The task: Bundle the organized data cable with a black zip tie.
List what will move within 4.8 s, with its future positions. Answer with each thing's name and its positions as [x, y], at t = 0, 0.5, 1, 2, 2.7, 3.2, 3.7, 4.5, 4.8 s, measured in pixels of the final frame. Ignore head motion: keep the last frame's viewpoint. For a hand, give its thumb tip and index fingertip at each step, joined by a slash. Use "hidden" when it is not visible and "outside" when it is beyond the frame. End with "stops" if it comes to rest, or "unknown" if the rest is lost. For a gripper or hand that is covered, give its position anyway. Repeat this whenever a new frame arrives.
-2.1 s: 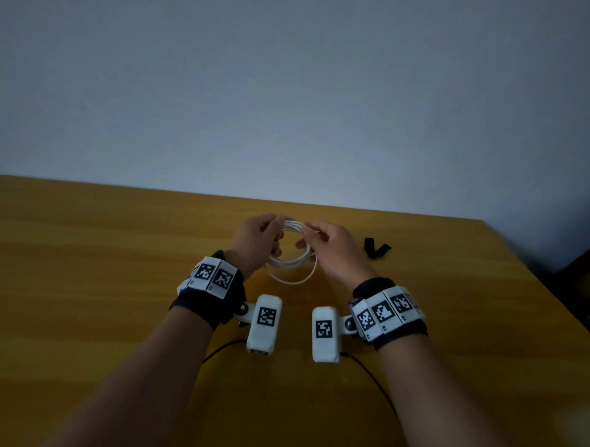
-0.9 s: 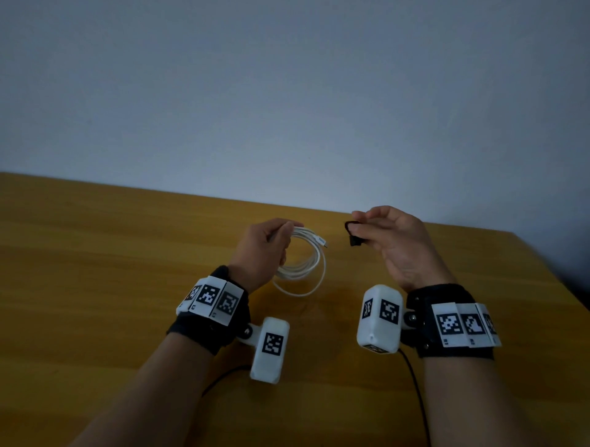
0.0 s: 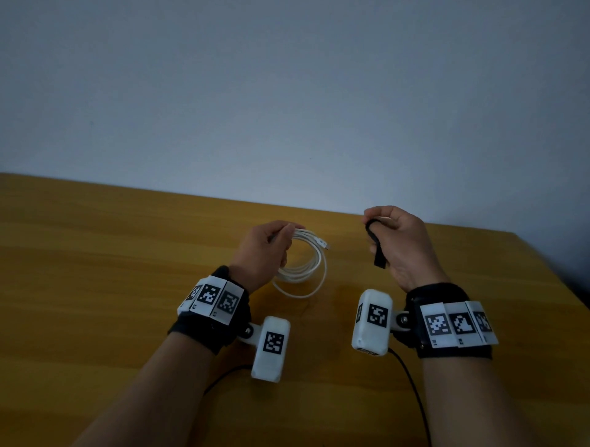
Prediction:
black cable tie strap: [376, 242] [361, 248] [370, 229] [360, 237] [341, 233] [343, 232] [353, 233] [344, 234] [343, 231]
right hand: [369, 224]/[361, 217] [349, 237]/[349, 234] [339, 238]/[354, 238] [352, 206]/[354, 220] [347, 213]/[336, 222] [337, 234]/[333, 211] [343, 229]/[345, 198] [341, 216]/[334, 216] [343, 211]/[339, 212]

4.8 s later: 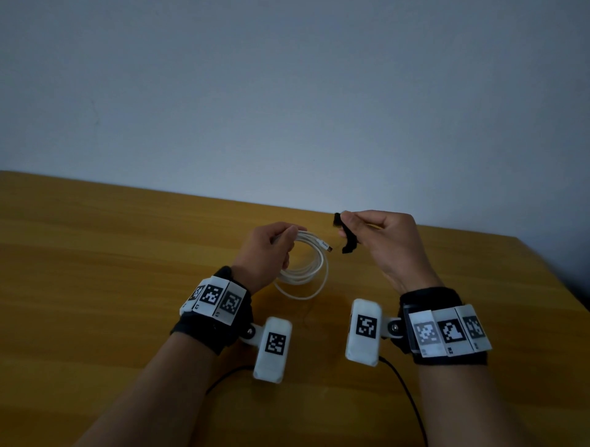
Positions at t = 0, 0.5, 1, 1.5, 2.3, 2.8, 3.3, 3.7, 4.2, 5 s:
black cable tie strap: [348, 233] [349, 232] [349, 232] [357, 227] [353, 213] [353, 203] [328, 223] [315, 231] stops
left hand: [293, 227]/[306, 231] [292, 227]/[305, 231] [292, 226]/[304, 229] [292, 225]/[304, 230] [291, 225]/[303, 228] [291, 225]/[303, 229] [297, 227]/[312, 230] [304, 229]/[315, 235] [300, 224]/[309, 230] [299, 221]/[318, 220]
right hand: [347, 214]/[343, 214] [341, 230]/[347, 220] [346, 227]/[338, 217] [353, 222]/[339, 214] [351, 220]/[343, 206] [346, 221]/[344, 204] [333, 227]/[323, 205] [310, 242]/[311, 206] [310, 244]/[310, 213] [312, 236]/[319, 226]

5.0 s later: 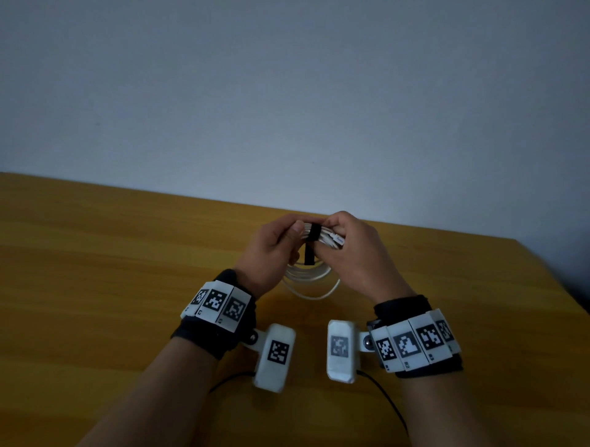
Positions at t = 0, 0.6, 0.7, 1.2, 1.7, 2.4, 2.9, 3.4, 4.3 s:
white coiled data cable: [312, 261] [313, 261] [312, 261] [316, 265] [317, 266] [307, 262] [307, 263] [305, 261] [300, 266]
black cable tie strap: [313, 236] [316, 232] [314, 232] [320, 238] [319, 238] [309, 234] [311, 236] [305, 231] [301, 251]
left hand: [299, 223]/[317, 222] [301, 223]/[316, 224] [298, 223]/[314, 224] [303, 228]/[317, 231] [304, 227]/[319, 231] [295, 221]/[308, 228] [296, 222]/[309, 232] [291, 220]/[294, 244] [298, 223]/[302, 237]
right hand: [311, 239]/[318, 228] [313, 240]/[322, 228] [308, 241]/[324, 230] [334, 223]/[339, 209] [334, 222]/[335, 210] [313, 250]/[302, 244] [300, 261]/[301, 239] [309, 244]/[300, 245] [308, 237]/[302, 236]

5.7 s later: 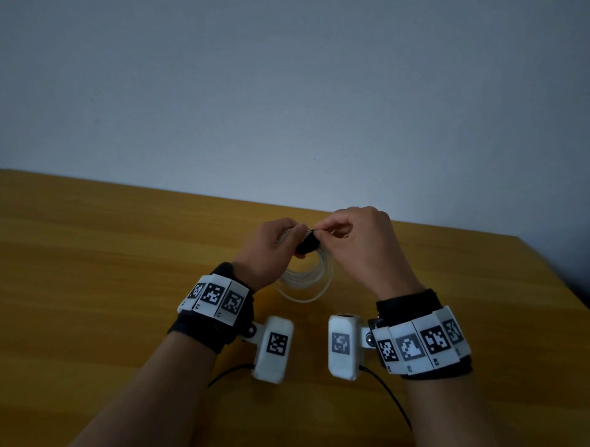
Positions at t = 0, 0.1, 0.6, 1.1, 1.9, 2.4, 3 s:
white coiled data cable: [305, 266] [307, 267] [306, 263] [306, 263] [304, 251] [309, 240] [320, 255]
black cable tie strap: [308, 242] [309, 242] [313, 240] [313, 243] [318, 235] [327, 229] [334, 253]
left hand: [303, 224]/[307, 238] [304, 225]/[309, 239] [306, 221]/[313, 235] [305, 224]/[306, 233] [316, 248]/[308, 223] [308, 228]/[301, 214] [303, 248]/[302, 234]
right hand: [319, 231]/[313, 228] [319, 230]/[316, 228] [319, 232]/[313, 226] [315, 232]/[313, 227] [321, 228]/[320, 223] [329, 224]/[331, 219] [331, 247]/[336, 258]

